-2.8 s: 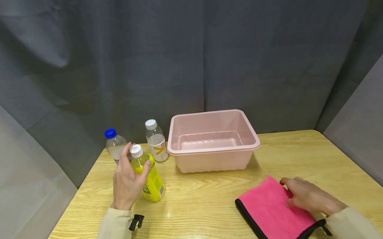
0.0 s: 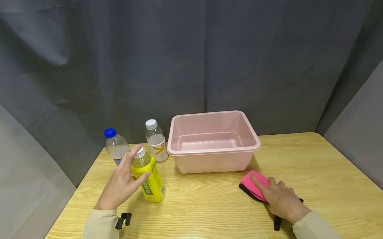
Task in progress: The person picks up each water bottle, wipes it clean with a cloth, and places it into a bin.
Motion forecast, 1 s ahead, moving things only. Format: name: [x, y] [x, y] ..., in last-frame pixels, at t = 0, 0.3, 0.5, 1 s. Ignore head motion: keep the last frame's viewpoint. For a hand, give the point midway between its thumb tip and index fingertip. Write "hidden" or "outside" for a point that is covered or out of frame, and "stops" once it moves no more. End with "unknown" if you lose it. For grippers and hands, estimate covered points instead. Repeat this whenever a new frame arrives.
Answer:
pink cloth with black trim: [257, 187] [258, 187] [251, 179] [231, 170]
right hand: [263, 186] [263, 186] [257, 181] [240, 168]

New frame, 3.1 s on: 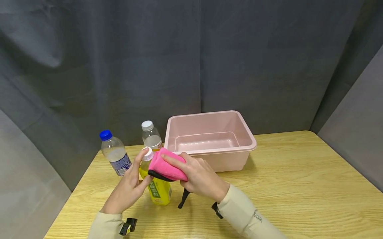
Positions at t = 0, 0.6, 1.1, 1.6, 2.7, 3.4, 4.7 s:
pink cloth with black trim: [168, 166] [175, 183] [178, 198] [171, 181] [165, 165] [173, 188] [170, 165]
right hand: [179, 166] [186, 180] [189, 195] [180, 178] [177, 165] [186, 186] [179, 163]

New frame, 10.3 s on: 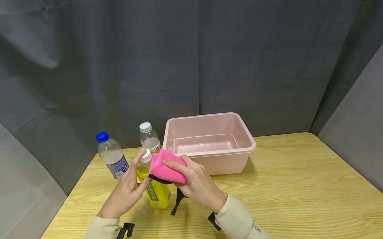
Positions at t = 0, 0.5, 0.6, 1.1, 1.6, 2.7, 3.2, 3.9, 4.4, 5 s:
pink cloth with black trim: [168, 167] [173, 191] [175, 197] [178, 195] [185, 176] [173, 168] [175, 173] [180, 197] [176, 185] [173, 165]
right hand: [175, 170] [187, 193] [189, 197] [190, 193] [194, 177] [183, 168] [184, 177] [193, 195] [184, 182] [180, 165]

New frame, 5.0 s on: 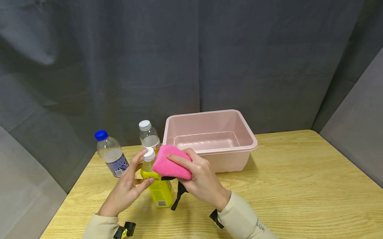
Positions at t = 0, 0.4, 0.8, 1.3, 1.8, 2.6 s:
pink cloth with black trim: [173, 163] [173, 163] [176, 171] [179, 193] [177, 188] [173, 162]
right hand: [180, 163] [180, 165] [186, 175] [191, 194] [188, 187] [180, 163]

